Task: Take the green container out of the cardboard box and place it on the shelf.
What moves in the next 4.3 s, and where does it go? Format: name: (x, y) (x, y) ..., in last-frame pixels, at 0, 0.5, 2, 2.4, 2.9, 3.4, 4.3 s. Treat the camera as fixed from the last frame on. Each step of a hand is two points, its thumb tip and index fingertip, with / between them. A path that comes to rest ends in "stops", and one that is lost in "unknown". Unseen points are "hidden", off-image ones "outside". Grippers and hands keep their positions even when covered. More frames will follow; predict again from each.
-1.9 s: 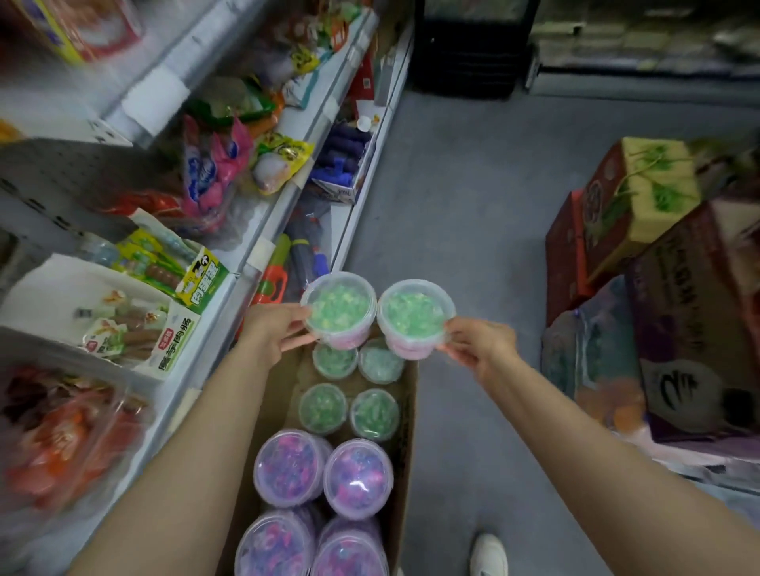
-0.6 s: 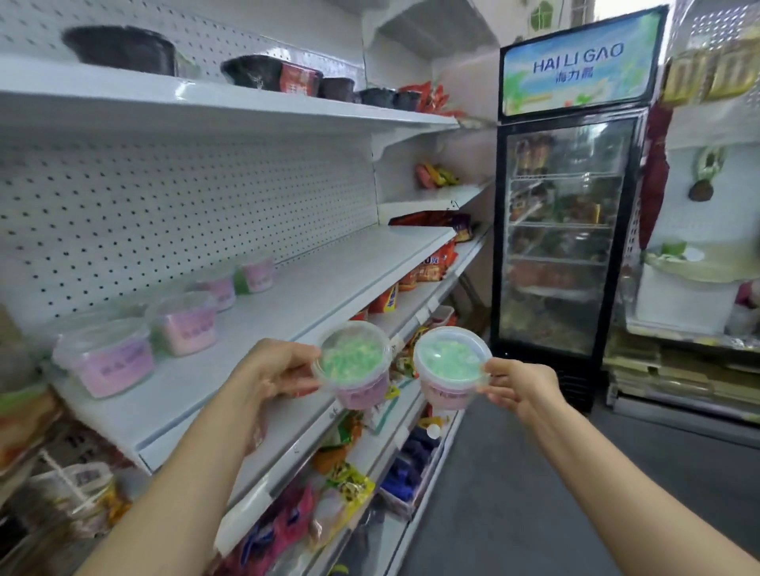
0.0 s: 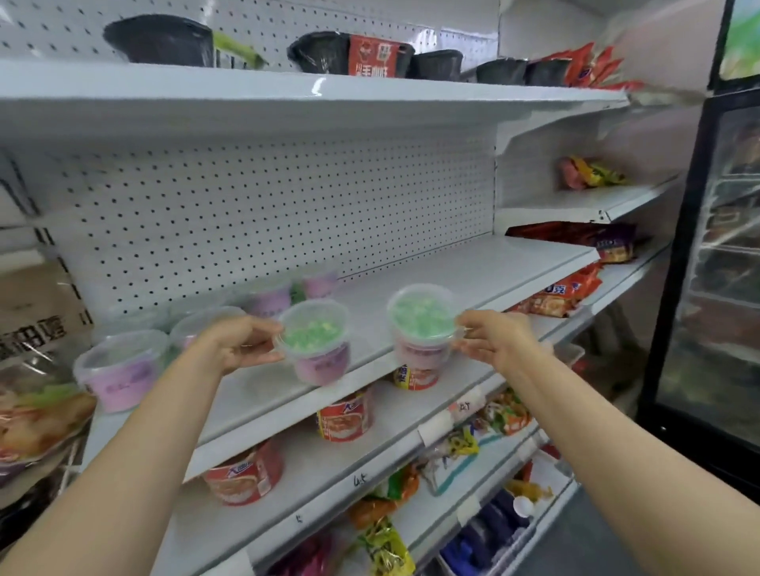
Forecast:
clear tub of green pods: (316, 341) (304, 330) (283, 317) stops
clear tub of green pods: (424, 324) (362, 300) (338, 297) stops
left hand: (284, 334)/(285, 333) (272, 323)/(272, 319) (308, 327)/(263, 324) (305, 327)/(267, 331) (303, 331)/(267, 332) (320, 332)/(285, 310) (412, 467)/(406, 418)
right hand: (452, 321)/(459, 324) (383, 287)/(385, 284) (345, 313)/(347, 291) (345, 313)/(351, 291) (358, 308)/(364, 284) (386, 303)/(391, 273) (507, 446)/(536, 410)

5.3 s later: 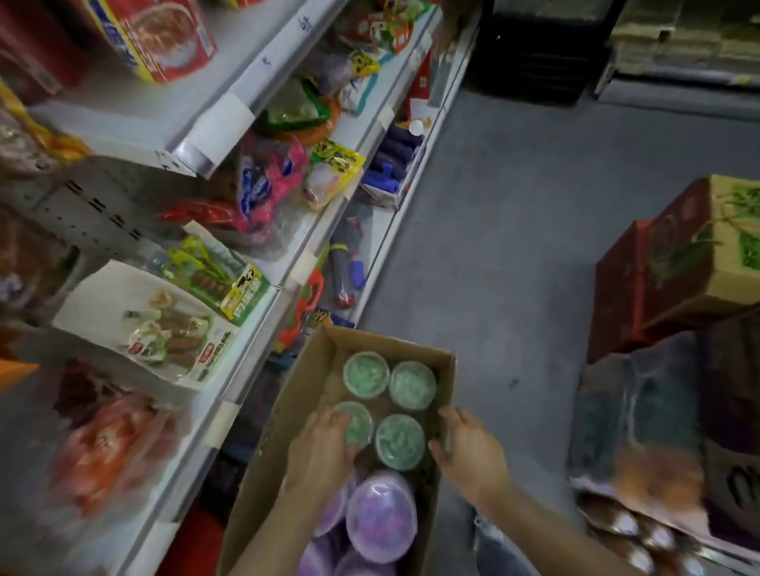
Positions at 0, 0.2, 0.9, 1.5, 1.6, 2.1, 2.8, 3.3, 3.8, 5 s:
clear tub of green pods: (366, 374) (366, 374) (359, 374) (324, 324) (318, 272) outside outside outside outside outside
clear tub of green pods: (412, 386) (412, 386) (403, 380) (414, 313) (424, 260) outside outside outside outside outside
left hand: (354, 473)/(351, 436) (350, 431)/(346, 412) (342, 378)/(339, 376) (295, 338)/(295, 341) (281, 288)/(285, 291) outside outside outside outside outside
right hand: (431, 432)/(438, 407) (420, 440)/(424, 430) (407, 398)/(408, 397) (439, 330)/(452, 331) (457, 280)/(468, 281) outside outside outside outside outside

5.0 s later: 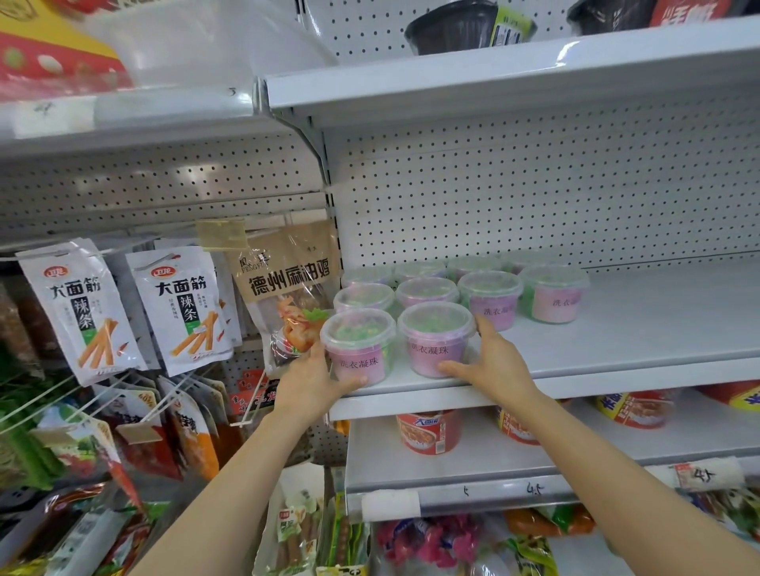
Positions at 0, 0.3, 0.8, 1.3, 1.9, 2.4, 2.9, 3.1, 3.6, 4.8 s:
clear tub of green pods: outside outside outside outside outside outside outside outside outside (538, 361)
clear tub of green pods: outside outside outside outside outside outside outside outside outside (662, 388)
left hand: (373, 374)/(330, 334) (375, 388)/(330, 341) (332, 419)/(312, 352) outside/(273, 540) outside outside outside outside outside (504, 337)/(496, 341)
right hand: (437, 365)/(468, 318) (447, 375)/(483, 318) (440, 437)/(489, 386) outside outside outside outside outside outside (716, 402)/(729, 416)

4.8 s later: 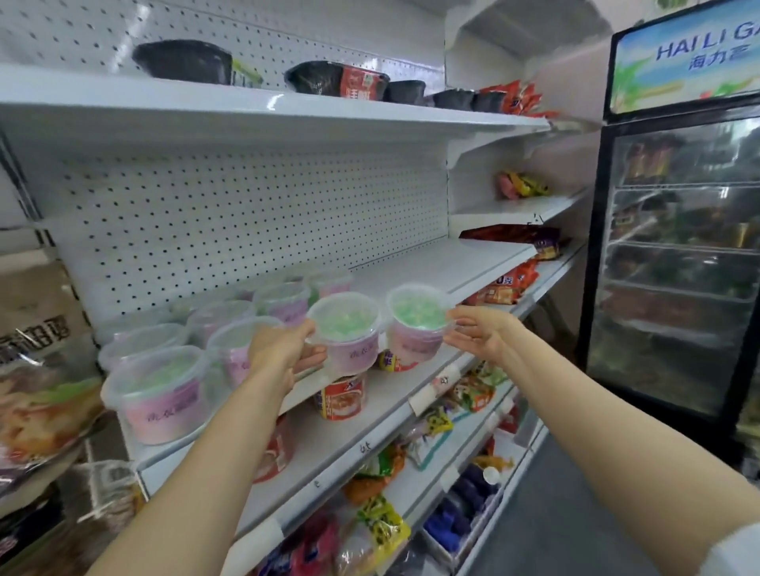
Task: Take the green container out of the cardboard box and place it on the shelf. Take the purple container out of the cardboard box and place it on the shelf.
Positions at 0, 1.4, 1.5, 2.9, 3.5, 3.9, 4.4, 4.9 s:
clear tub of green pods: (347, 331) (324, 318) (323, 319) (315, 324) stops
clear tub of green pods: (417, 321) (364, 300) stops
left hand: (316, 325)/(309, 333) (336, 335)/(296, 338) (336, 335)/(296, 337) (339, 349)/(302, 336) (358, 454)/(337, 386) outside outside outside
right hand: (441, 317)/(447, 323) (370, 317)/(373, 296) (370, 317)/(373, 295) (397, 316)/(406, 282) (470, 415)/(505, 363) outside outside outside

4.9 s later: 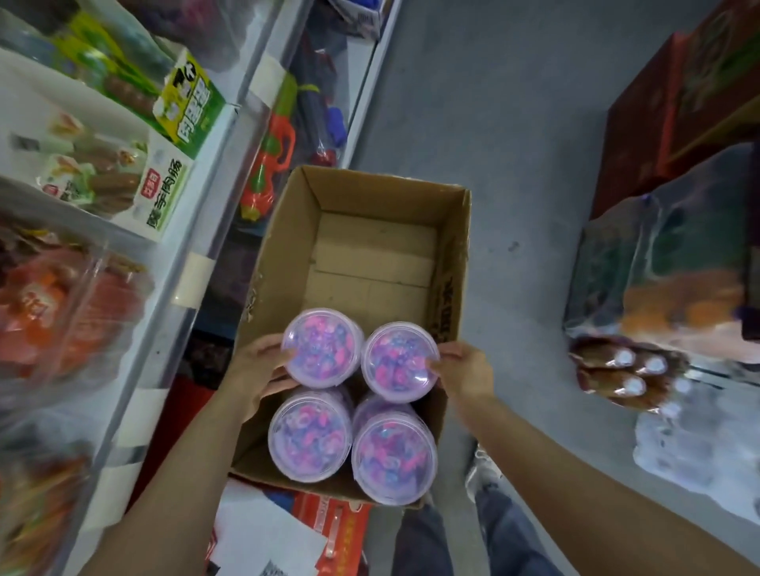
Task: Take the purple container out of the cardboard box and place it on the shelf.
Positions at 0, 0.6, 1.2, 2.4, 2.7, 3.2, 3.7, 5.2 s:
clear tub of purple pods: (322, 348) (358, 209) hidden hidden hidden hidden hidden hidden
clear tub of purple pods: (400, 361) (470, 246) outside hidden hidden hidden hidden hidden
left hand: (295, 352)/(295, 342) (320, 226)/(315, 214) outside unknown
right hand: (422, 363)/(429, 350) (496, 269)/(502, 258) outside unknown

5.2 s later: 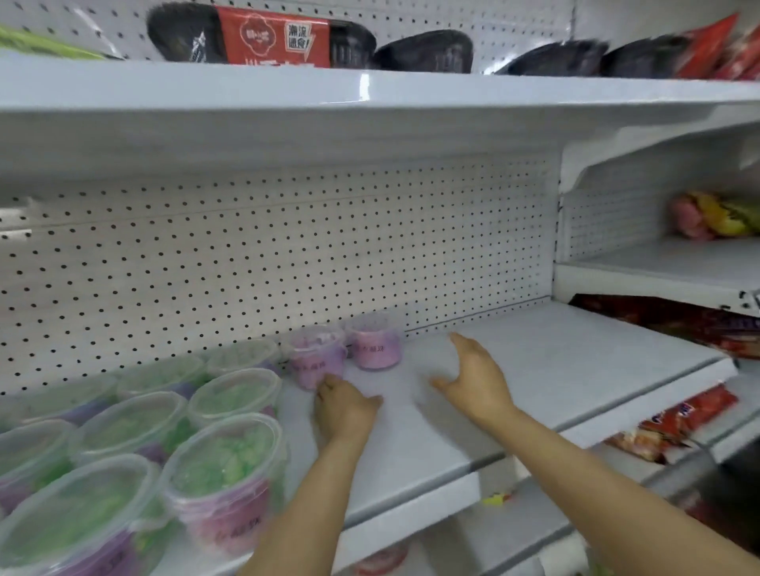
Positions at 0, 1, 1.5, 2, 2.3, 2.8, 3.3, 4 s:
left hand: (381, 395)/(329, 380) outside unknown
right hand: (429, 376)/(451, 332) outside unknown

